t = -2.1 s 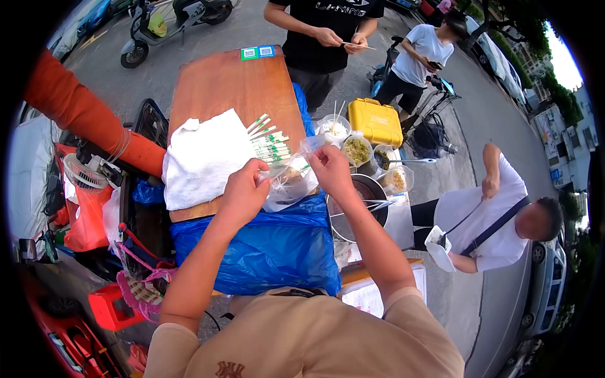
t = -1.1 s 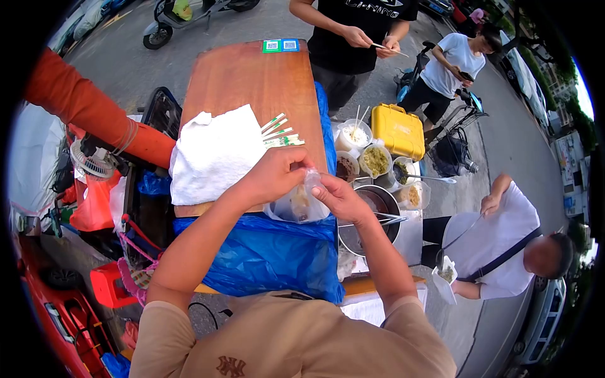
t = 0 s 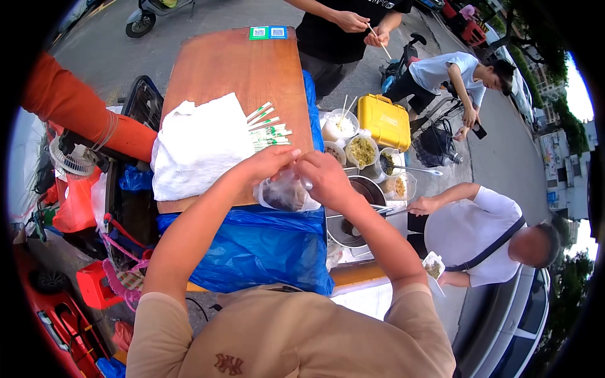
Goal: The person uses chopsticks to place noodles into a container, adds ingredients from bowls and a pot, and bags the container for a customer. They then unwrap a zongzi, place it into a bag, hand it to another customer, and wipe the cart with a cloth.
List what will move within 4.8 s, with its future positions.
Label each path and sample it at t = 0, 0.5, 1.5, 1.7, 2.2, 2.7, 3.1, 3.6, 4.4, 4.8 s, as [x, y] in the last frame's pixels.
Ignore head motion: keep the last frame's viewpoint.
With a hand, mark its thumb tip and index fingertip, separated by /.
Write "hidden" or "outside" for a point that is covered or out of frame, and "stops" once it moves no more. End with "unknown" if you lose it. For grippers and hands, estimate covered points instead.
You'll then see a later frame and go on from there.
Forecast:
clear bag of packed takeaway food: [285, 190] [286, 188] [284, 196] [281, 195] [303, 193] [376, 188] [414, 156] [428, 134] [429, 142] [431, 143]
left hand: [300, 151]/[302, 161] [294, 158]/[291, 157] [299, 156]/[298, 158] [299, 155]/[299, 157] [297, 175]/[303, 166] [365, 180]/[366, 168] [341, 219]/[341, 212] [265, 244]/[266, 235] [276, 252]/[276, 244] [272, 255]/[273, 247]
right hand: [311, 180]/[300, 174] [309, 185]/[314, 180] [323, 156]/[318, 156] [301, 162]/[301, 152] [316, 160]/[313, 152] [406, 165]/[404, 158] [435, 137]/[435, 134] [447, 119]/[447, 116] [451, 125]/[452, 124] [452, 128]/[453, 126]

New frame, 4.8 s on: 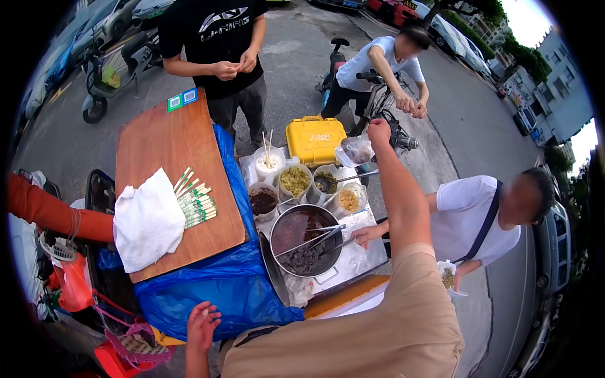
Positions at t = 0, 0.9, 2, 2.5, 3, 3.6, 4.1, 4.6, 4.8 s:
clear bag of packed takeaway food: [356, 150] [357, 136] hidden hidden hidden hidden hidden hidden hidden
blue plastic cover sheet: [222, 288] [222, 288] [184, 241] [213, 237] stops
pair of wooden serving chopsticks: hidden hidden [151, 332] [157, 343] [162, 296] [159, 318] [171, 302] [156, 310] [170, 303]
white foam clamshell container: hidden hidden hidden hidden hidden [68, 272] [68, 272] [66, 274] [54, 272]
left hand: [207, 309]/[209, 302] [213, 343]/[202, 327] [116, 252]/[113, 245] [92, 314]/[89, 305] [66, 277]/[69, 278] [73, 272]/[70, 269] [75, 278]/[74, 279] [64, 278]/[62, 278] [49, 277]/[49, 277]
right hand: [373, 124]/[374, 121] [364, 111]/[372, 107] [171, 273]/[162, 256] [166, 342]/[163, 340] [168, 289]/[172, 287] [164, 313]/[167, 313] [179, 298]/[183, 297] [160, 305]/[165, 304] [173, 298]/[179, 297]

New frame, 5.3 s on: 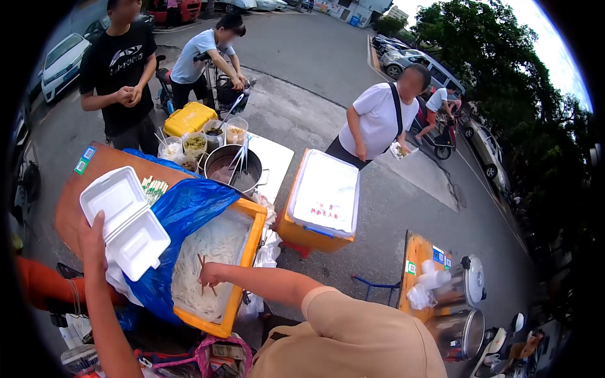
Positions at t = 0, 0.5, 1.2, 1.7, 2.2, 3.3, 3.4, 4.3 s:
pair of wooden serving chopsticks: [205, 274] [215, 265] [218, 269] [197, 284] [169, 301] [205, 159] [227, 151] [234, 248]
white foam clamshell container: [125, 222] [137, 212] [205, 372] [174, 326] [175, 311] [173, 307] [175, 297] [160, 326]
portion of white noodles: [203, 288] [205, 301] [203, 287] [185, 303] [195, 316] [188, 311] [190, 304] [178, 325]
paper-wrapped disposable chopsticks: hidden hidden hidden hidden hidden [160, 164] [209, 145] [292, 232]
left hand: [103, 210]/[103, 203] [118, 202]/[118, 199] outside/[191, 369] [172, 335]/[173, 326] [162, 330]/[176, 306] [158, 321]/[174, 295] [160, 310]/[176, 286] [149, 347]/[161, 322]
right hand: [198, 280]/[203, 283] [205, 268]/[206, 271] [216, 258]/[215, 260] [192, 271]/[194, 273] [169, 302]/[172, 296] [190, 158]/[189, 157] [232, 158]/[234, 156] [233, 226]/[235, 238]

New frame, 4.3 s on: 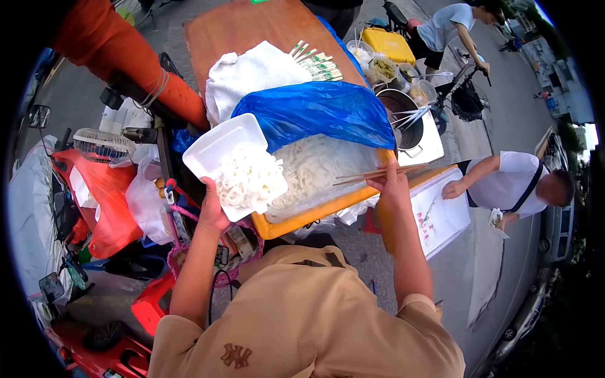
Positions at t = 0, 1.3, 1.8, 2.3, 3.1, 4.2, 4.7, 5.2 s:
pair of wooden serving chopsticks: [380, 173] [348, 162] [328, 196] [302, 221] [310, 221] [353, 176] hidden hidden
white foam clamshell container: [235, 166] [243, 186] [269, 170] [274, 157] [264, 170] [253, 183] [296, 211] [403, 197]
portion of white noodles: [250, 179] [254, 197] [275, 185] [281, 172] [266, 187] [256, 193] hidden hidden
left hand: [205, 175]/[240, 163] [216, 188]/[245, 178] [244, 168]/[272, 164] [247, 158]/[273, 154] [224, 171]/[269, 161] [209, 160]/[249, 158] [277, 193]/[290, 177] [399, 154]/[406, 176]
right hand: [394, 156]/[382, 165] [361, 150]/[353, 154] [314, 204]/[316, 194] [303, 228]/[300, 218] [299, 215]/[294, 208] [349, 172]/[348, 173] [322, 182]/[317, 178] [417, 203]/[404, 188]

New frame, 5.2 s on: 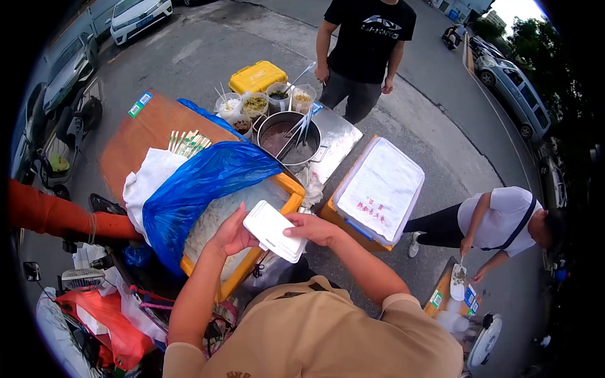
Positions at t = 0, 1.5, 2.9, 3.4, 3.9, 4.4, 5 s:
blue plastic cover sheet: [200, 186] [205, 190] [235, 247] stops
white towel: [148, 181] [148, 181] [148, 181] [148, 181] [148, 181] [148, 181] [146, 226]
white foam clamshell container: [276, 232] [384, 170] [379, 89] stops
small clear plastic bag: hidden hidden [301, 273] [317, 261] [278, 257] [168, 269] [150, 261]
left hand: [245, 201]/[269, 212] [174, 235]/[163, 229] [271, 289]/[268, 288] [315, 260]/[314, 264] [239, 252]/[248, 256] [147, 244]/[150, 247] [116, 242]/[123, 234]
right hand: [287, 231]/[278, 221] [386, 173]/[394, 177] [309, 265]/[314, 266] [322, 262]/[330, 250] [299, 241]/[301, 239] [162, 181]/[167, 175] [158, 229]/[155, 231]

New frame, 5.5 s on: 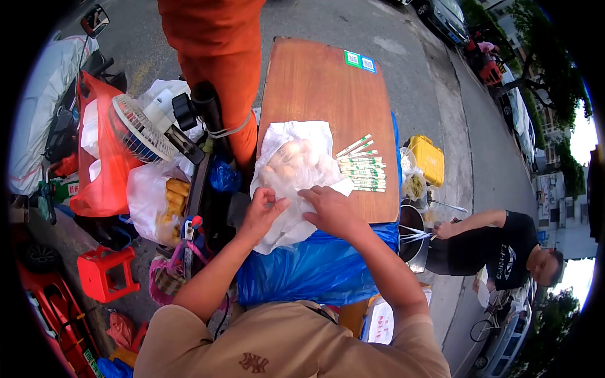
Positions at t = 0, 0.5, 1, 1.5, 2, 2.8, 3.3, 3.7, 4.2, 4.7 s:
white towel: [295, 213] [308, 209] [308, 209] [308, 209] [308, 209] [308, 209] [308, 209] [308, 209] hidden hidden
small clear plastic bag: [281, 232] [292, 236] [294, 237] [290, 244] [290, 239] [293, 247] [410, 310] [412, 320] [429, 334] [433, 336]
translucent bag of eggs: [299, 168] [298, 173] [301, 176] [312, 172] [309, 167] [327, 165] [327, 165] [327, 165] hidden hidden
pale egg: hidden hidden hidden hidden hidden [363, 216] [416, 298] [418, 324] hidden hidden
left hand: [288, 200]/[278, 190] [309, 219]/[303, 207] [303, 195]/[307, 194] [284, 179]/[293, 185] [292, 179]/[299, 183] [297, 235]/[292, 220] [429, 285]/[428, 281] [413, 312]/[416, 311] [434, 329]/[434, 331] [435, 335]/[435, 335]
right hand: [311, 213]/[308, 194] [330, 205]/[328, 195] [339, 213]/[329, 200] [334, 181]/[327, 162] [327, 160]/[328, 155] [363, 225]/[361, 204] [413, 308]/[418, 291] [415, 328]/[420, 324] [426, 343]/[427, 341] [429, 343]/[434, 339]

